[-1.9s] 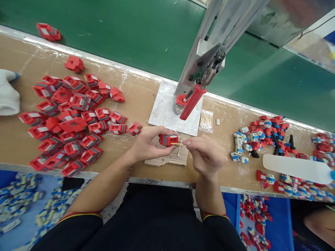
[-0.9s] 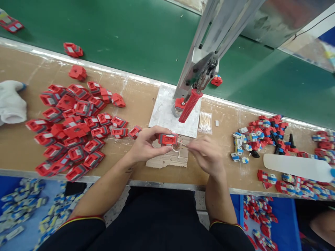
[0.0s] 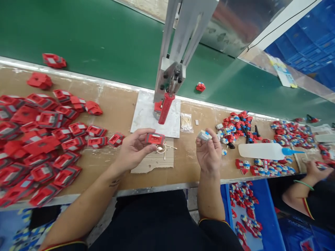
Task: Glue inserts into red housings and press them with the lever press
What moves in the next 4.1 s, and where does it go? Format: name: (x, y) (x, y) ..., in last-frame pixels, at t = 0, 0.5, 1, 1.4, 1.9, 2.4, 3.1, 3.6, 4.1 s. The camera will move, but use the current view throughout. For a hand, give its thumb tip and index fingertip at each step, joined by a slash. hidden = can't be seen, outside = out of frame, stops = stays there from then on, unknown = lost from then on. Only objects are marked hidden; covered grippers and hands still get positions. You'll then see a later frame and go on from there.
red housing with grey stripes: (155, 139) (154, 140) (151, 135) (151, 133) (152, 145) (151, 143) (109, 113) (110, 113) (108, 111)
white, blue and yellow insert: (205, 137) (174, 144) (167, 146) (158, 143) (157, 157) (153, 155) (116, 119) (118, 120) (116, 117)
red housing with fitted insert: (158, 107) (158, 107) (158, 107) (158, 107) (158, 107) (158, 107) (158, 107) (158, 107) (139, 130)
press lever with red handle: (166, 109) (166, 109) (166, 109) (166, 109) (166, 109) (166, 109) outside outside outside
left hand: (158, 147)/(156, 133) (161, 148)/(158, 134) (154, 143)/(150, 133) (162, 154)/(153, 136) (158, 167)/(153, 151) (153, 163)/(148, 143) (116, 122)/(108, 108) (119, 123)/(112, 108) (116, 120)/(111, 108)
right hand: (210, 140)/(206, 130) (168, 149)/(174, 137) (173, 142)/(165, 150) (164, 135)/(156, 148) (161, 161)/(158, 130) (167, 158)/(164, 135) unknown

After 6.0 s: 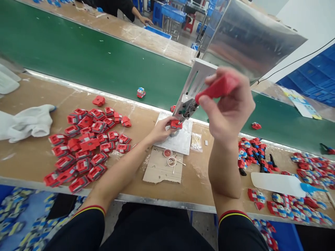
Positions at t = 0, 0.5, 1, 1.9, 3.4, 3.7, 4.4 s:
press lever with red handle: (219, 87) (185, 135) (183, 132) (181, 133) (186, 129) (187, 131) (247, 96)
right hand: (199, 98)/(210, 72) (195, 146)/(193, 139) (188, 145)/(196, 142) (186, 144)/(195, 143) (186, 141)/(181, 140) (185, 146)/(181, 142) (268, 114)/(236, 100)

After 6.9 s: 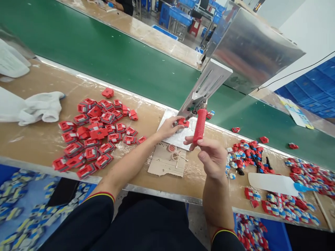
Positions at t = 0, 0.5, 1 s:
press lever with red handle: (200, 126) (197, 128) (189, 122)
right hand: (200, 154)/(198, 143) (196, 142)/(195, 133) (181, 136)/(179, 134)

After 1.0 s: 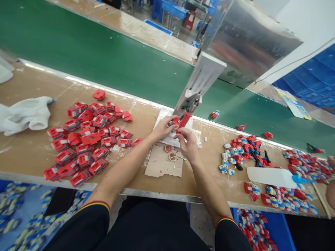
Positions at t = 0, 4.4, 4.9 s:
red housing with grey stripes: hidden (155, 136) (160, 147)
left hand: (176, 126)/(179, 118) (161, 141)/(157, 132) (165, 154)/(163, 143)
right hand: (176, 137)/(174, 134) (176, 170)/(175, 161) (177, 156)/(176, 155)

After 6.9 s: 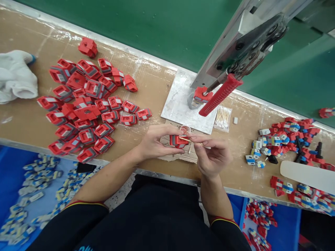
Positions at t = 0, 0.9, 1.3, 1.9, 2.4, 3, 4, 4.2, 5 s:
cotton swab: (185, 139) (186, 142) (185, 141) (192, 143) (192, 142) (187, 143) (190, 145) (198, 142) (198, 142)
red housing with grey stripes: (178, 140) (177, 141) (177, 141) (177, 137) (178, 137) (178, 139) (176, 136) (173, 130) (200, 151)
left hand: (187, 155)/(185, 137) (186, 148)/(187, 137) (185, 149)/(187, 137) (184, 146)/(184, 134) (185, 145)/(186, 135) (184, 147)/(186, 136) (180, 141)/(182, 133) (178, 137)/(180, 126) (200, 163)/(204, 146)
right hand: (195, 144)/(201, 146) (197, 146)/(201, 151) (194, 144)/(198, 149) (196, 145)/(197, 149) (206, 144)/(209, 147) (195, 143)/(198, 147) (193, 148)/(191, 149) (225, 148)/(226, 139) (235, 177)/(234, 165)

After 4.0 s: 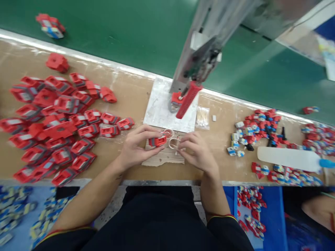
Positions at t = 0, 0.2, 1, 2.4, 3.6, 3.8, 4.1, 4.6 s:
red housing with grey stripes: (177, 98) (177, 98) (177, 98) (177, 98) (177, 98) (177, 98) (177, 98) (198, 134)
cotton swab: (175, 147) (183, 142) stops
press lever with red handle: (188, 100) (188, 100) (188, 100) (188, 100) (198, 114) hidden hidden hidden
red housing with grey stripes: (158, 141) (154, 136) (179, 151) (179, 170) (159, 115) (166, 111) (167, 112) (190, 158)
white, blue and yellow insert: hidden hidden (211, 166) (183, 187) (162, 125) (169, 120) (168, 121) (187, 172)
left hand: (163, 145)/(163, 136) (160, 141)/(159, 130) (182, 162)/(182, 146) (186, 199)/(187, 186) (162, 132)/(170, 119) (170, 125)/(177, 110) (168, 126)/(178, 113) (183, 179)/(203, 160)
right hand: (176, 149)/(175, 151) (205, 144)/(205, 136) (212, 169)/(210, 158) (186, 186)/(186, 180) (192, 164)/(179, 138) unknown

